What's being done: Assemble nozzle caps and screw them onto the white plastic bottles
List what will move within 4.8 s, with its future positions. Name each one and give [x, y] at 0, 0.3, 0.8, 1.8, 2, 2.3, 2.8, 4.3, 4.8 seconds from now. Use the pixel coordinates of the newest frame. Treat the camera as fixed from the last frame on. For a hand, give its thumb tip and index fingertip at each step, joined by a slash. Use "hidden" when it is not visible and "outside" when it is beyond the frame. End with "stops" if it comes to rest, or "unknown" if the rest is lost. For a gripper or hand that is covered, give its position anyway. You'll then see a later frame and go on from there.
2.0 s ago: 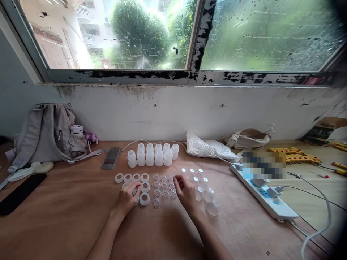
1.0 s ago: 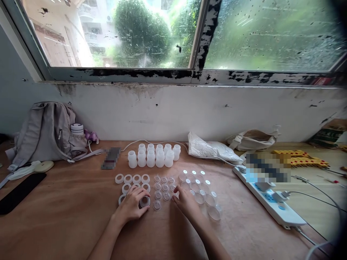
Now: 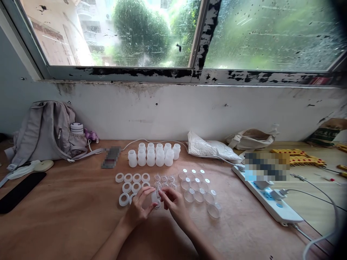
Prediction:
white screw collar ring: [149, 198] [150, 199] [149, 200] [157, 194] [156, 194] [155, 197] [155, 200] stops
left hand: [154, 203]/[155, 190] [157, 205]/[154, 195] [156, 203]/[152, 195] [153, 200]/[155, 189] [153, 199]/[154, 188] [153, 199]/[155, 190] [152, 201]/[156, 196] [155, 196]/[156, 200] [155, 196]/[155, 201]
right hand: [161, 192]/[159, 194] [158, 196]/[157, 198] [157, 199]/[154, 205] [158, 194]/[158, 193] [158, 195]/[159, 192] [157, 196]/[159, 194] [158, 201]/[157, 199] [156, 195]/[157, 198] [156, 195]/[157, 199]

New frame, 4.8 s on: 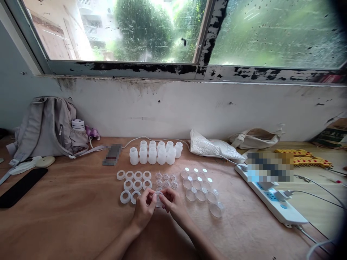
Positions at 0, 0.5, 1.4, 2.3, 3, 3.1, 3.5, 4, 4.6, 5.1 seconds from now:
white screw collar ring: [158, 198] [157, 198] [157, 198] [156, 199] [157, 197] [157, 197] [157, 199] [153, 194] [154, 194] [157, 188]
clear silicone nozzle: [158, 196] [157, 196] [157, 196] [156, 198] [157, 196] [157, 196] [157, 197] [157, 190] [158, 194] [161, 188]
left hand: [157, 195]/[157, 199] [157, 196]/[156, 200] [157, 197]/[156, 200] [156, 197]/[155, 199] [157, 198]/[157, 194] [156, 199]/[156, 195] [158, 197]/[157, 196] [154, 191]/[155, 187] [151, 187]/[158, 186] [156, 191]/[156, 182]
right hand: [158, 194]/[158, 197] [158, 195]/[158, 198] [158, 195]/[157, 198] [157, 196]/[158, 199] [161, 198]/[158, 195] [161, 199]/[158, 196] [160, 197]/[159, 199] [161, 197]/[160, 178] [160, 194]/[159, 193] [164, 189]/[165, 192]

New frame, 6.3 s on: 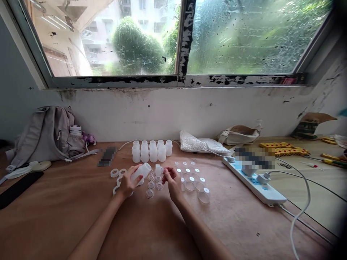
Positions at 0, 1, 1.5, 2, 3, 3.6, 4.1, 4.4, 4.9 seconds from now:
white screw collar ring: [158, 170] [153, 177] [155, 180] [154, 180] [153, 180] [152, 181] [152, 176] [157, 180] [159, 181]
clear silicone nozzle: [163, 171] [158, 176] [160, 179] [158, 179] [157, 179] [157, 179] [156, 174] [160, 177] [163, 178]
white plastic bottle: [141, 173] [142, 182] [145, 185] [143, 185] [142, 184] [142, 185] [145, 182] [149, 190] [155, 192]
left hand: [142, 175]/[143, 166] [145, 183]/[144, 176] [148, 188]/[147, 179] [146, 189]/[145, 178] [145, 187]/[144, 177] [145, 188]/[144, 178] [150, 186]/[147, 175] [155, 191]/[156, 187] [159, 202]/[160, 192]
right hand: [165, 168]/[165, 170] [160, 171]/[162, 177] [161, 170]/[167, 182] [159, 170]/[166, 184] [159, 172]/[164, 182] [158, 172]/[165, 185] [154, 176]/[154, 177] [154, 179]/[152, 167] [154, 177]/[156, 178]

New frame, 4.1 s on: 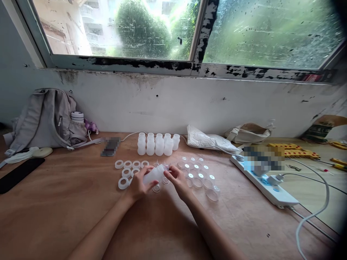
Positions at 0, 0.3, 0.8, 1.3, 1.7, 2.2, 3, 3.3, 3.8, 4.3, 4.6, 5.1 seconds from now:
white screw collar ring: [161, 171] [167, 176] [169, 176] [166, 175] [162, 171] [157, 168] [158, 169] [160, 171] [154, 163] [156, 166] [159, 168] [163, 173]
clear silicone nozzle: [165, 169] [171, 173] [173, 173] [171, 172] [166, 169] [162, 165] [162, 167] [164, 169] [159, 161] [160, 164] [163, 167] [167, 171]
white plastic bottle: [153, 176] [157, 186] [163, 187] [161, 183] [156, 179] [151, 174] [152, 174] [153, 176] [147, 168] [148, 170] [151, 172] [153, 176]
clear dome cap: [213, 194] [213, 194] [213, 194] [213, 194] [213, 194] [213, 194] [211, 194] [200, 182] [169, 162] [167, 162] [165, 168] [168, 171]
left hand: [159, 181]/[155, 170] [165, 187]/[165, 182] [168, 198]/[168, 188] [164, 187]/[162, 174] [160, 182]/[158, 170] [156, 179]/[152, 165] [155, 179]/[153, 166] [158, 181]/[155, 167] [152, 173]/[146, 161] [151, 174]/[149, 162] [152, 176]/[151, 164] [155, 181]/[155, 168]
right hand: [164, 171]/[163, 172] [165, 174]/[161, 161] [164, 172]/[166, 173] [161, 169]/[164, 170] [157, 166]/[159, 167] [179, 169]/[179, 169] [208, 188]/[209, 186] [204, 177]/[202, 172] [175, 159]/[174, 155] [174, 163]/[173, 158] [170, 165]/[168, 164] [170, 165]/[173, 173]

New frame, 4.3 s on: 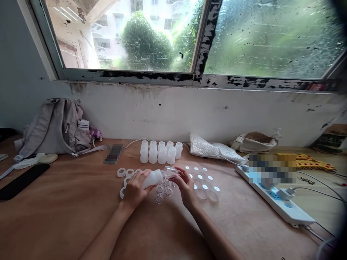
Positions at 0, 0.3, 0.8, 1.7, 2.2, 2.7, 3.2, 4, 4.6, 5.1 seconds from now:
white screw collar ring: [158, 176] [162, 179] [166, 183] [167, 186] [170, 195] [172, 196] [169, 183] [135, 147] stops
clear silicone nozzle: [163, 174] [166, 178] [170, 182] [171, 186] [174, 196] [174, 189] [173, 182] [134, 143] stops
white plastic bottle: [151, 180] [153, 182] [156, 187] [156, 188] [160, 196] [162, 198] [158, 185] [135, 154] stops
clear dome cap: [170, 173] [168, 179] [171, 182] [171, 186] [174, 195] [175, 196] [172, 182] [134, 144] stops
left hand: [154, 184]/[151, 171] [155, 187]/[154, 173] [157, 192]/[157, 178] [156, 194]/[158, 179] [160, 201]/[163, 186] [162, 202]/[165, 189] [157, 190]/[154, 180] [141, 154]/[134, 150] [128, 168]/[126, 159] [132, 176]/[130, 168]
right hand: [177, 174]/[176, 168] [172, 175]/[171, 174] [173, 176]/[176, 183] [171, 180]/[172, 186] [172, 184]/[172, 196] [174, 187]/[171, 197] [176, 178]/[166, 178] [165, 183]/[161, 188] [157, 199]/[157, 196] [159, 198]/[159, 194]

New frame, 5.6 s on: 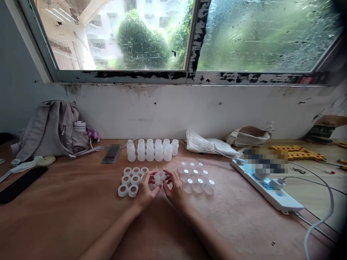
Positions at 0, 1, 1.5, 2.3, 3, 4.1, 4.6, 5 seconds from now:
white screw collar ring: [156, 178] [160, 182] [157, 182] [158, 183] stops
clear silicone nozzle: [161, 176] [161, 180] [159, 179] [158, 181] stops
left hand: [160, 184]/[158, 172] [161, 189]/[159, 177] [157, 184]/[159, 175] [156, 185]/[157, 178] [154, 188]/[156, 183] [156, 181]/[155, 184] stops
right hand: [166, 181]/[163, 171] [170, 177]/[169, 173] [160, 180]/[161, 177] [158, 184]/[158, 179] [158, 187]/[157, 183] [158, 181]/[156, 183] [158, 182]/[156, 184] [157, 183]/[157, 186]

